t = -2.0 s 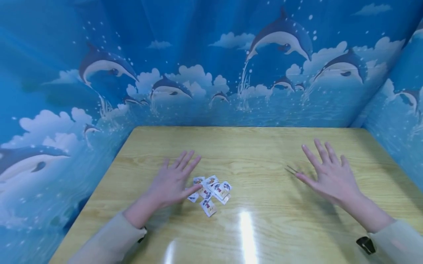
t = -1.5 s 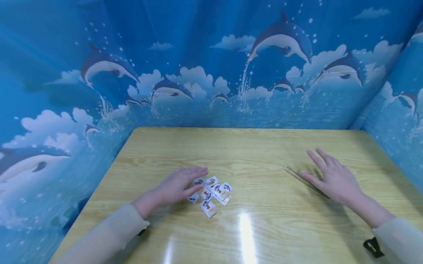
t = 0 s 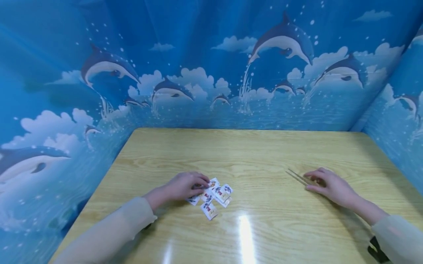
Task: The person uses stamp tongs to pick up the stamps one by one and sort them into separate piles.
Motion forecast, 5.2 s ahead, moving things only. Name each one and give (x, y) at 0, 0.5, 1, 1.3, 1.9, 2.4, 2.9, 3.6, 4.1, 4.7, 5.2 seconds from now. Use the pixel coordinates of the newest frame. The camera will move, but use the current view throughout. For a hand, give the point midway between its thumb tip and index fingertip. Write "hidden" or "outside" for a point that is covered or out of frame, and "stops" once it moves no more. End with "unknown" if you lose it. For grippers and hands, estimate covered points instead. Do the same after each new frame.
metal stamp tongs: (307, 183) (304, 180) (294, 172) (274, 166) (234, 167) (227, 170) (228, 171) (230, 175) (227, 171) (227, 173) (227, 176)
right hand: (305, 181) (303, 181) (294, 173) (273, 167) (233, 167) (226, 168) (227, 170) (229, 174) (223, 172) (225, 173) (227, 175)

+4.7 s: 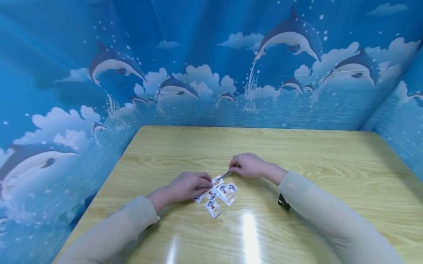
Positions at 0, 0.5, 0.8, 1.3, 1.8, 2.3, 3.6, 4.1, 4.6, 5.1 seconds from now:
metal stamp tongs: (231, 172) (232, 174) (233, 175) (234, 175) (238, 167) (260, 151) (289, 146) (289, 146) (292, 146) (292, 151)
white stamp with orange picture: (217, 180) (217, 181) (217, 181) (218, 182) (221, 175) (242, 157) (272, 150) stops
right hand: (230, 171) (231, 173) (233, 175) (233, 175) (238, 166) (260, 151) (288, 146) (289, 145) (293, 145) (292, 150)

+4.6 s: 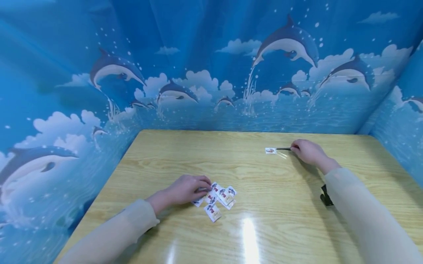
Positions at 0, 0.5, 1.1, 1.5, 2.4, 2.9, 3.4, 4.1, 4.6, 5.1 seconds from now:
metal stamp tongs: (291, 149) (290, 154) (262, 169) (236, 184) (216, 194) (214, 194) (213, 193) (210, 189) (210, 189) (217, 183)
left hand: (209, 193) (209, 193) (208, 191) (194, 196) (189, 200) stops
right hand: (291, 149) (291, 153) (262, 171) (236, 184) (216, 195) (213, 195) (213, 194) (211, 191) (212, 190) (219, 183)

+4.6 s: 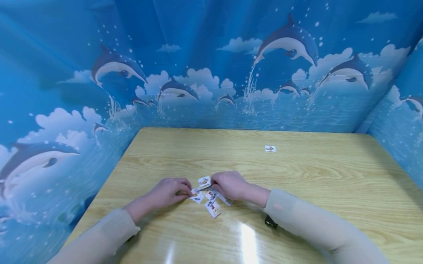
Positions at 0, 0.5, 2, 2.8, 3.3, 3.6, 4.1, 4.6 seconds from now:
metal stamp tongs: (211, 186) (218, 180) (292, 153) (298, 150) (296, 150) (295, 150) (295, 150) (299, 150)
white stamp with orange picture: (196, 193) (201, 187) (270, 154) (280, 151) stops
left hand: (190, 198) (190, 198) (200, 188) stops
right hand: (212, 187) (219, 181) (291, 154) (298, 151) (297, 151) (296, 151) (296, 150) (299, 150)

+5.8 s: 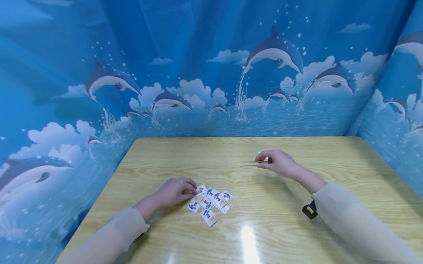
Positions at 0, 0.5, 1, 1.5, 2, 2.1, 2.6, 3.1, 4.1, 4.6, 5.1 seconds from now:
metal stamp tongs: (258, 163) (233, 172) (218, 178) (216, 180) (217, 181) (217, 181) (219, 184) (215, 181) stops
right hand: (256, 164) (232, 173) (218, 179) (214, 180) (216, 182) (217, 182) (218, 184) (214, 180) stops

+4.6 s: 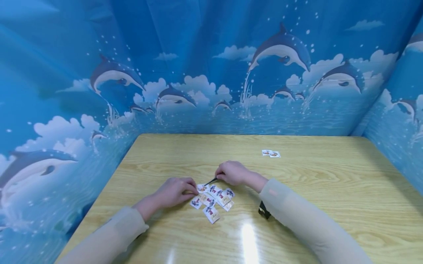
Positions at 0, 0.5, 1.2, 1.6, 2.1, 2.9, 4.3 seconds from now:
metal stamp tongs: (216, 179) (216, 179) (233, 165) (258, 157) (293, 153) (298, 153) (296, 164)
white stamp with orange picture: (202, 188) (202, 188) (217, 173) (240, 164) (275, 157) (282, 158) (281, 158)
right hand: (216, 178) (216, 178) (233, 164) (258, 157) (294, 152) (299, 152) (296, 163)

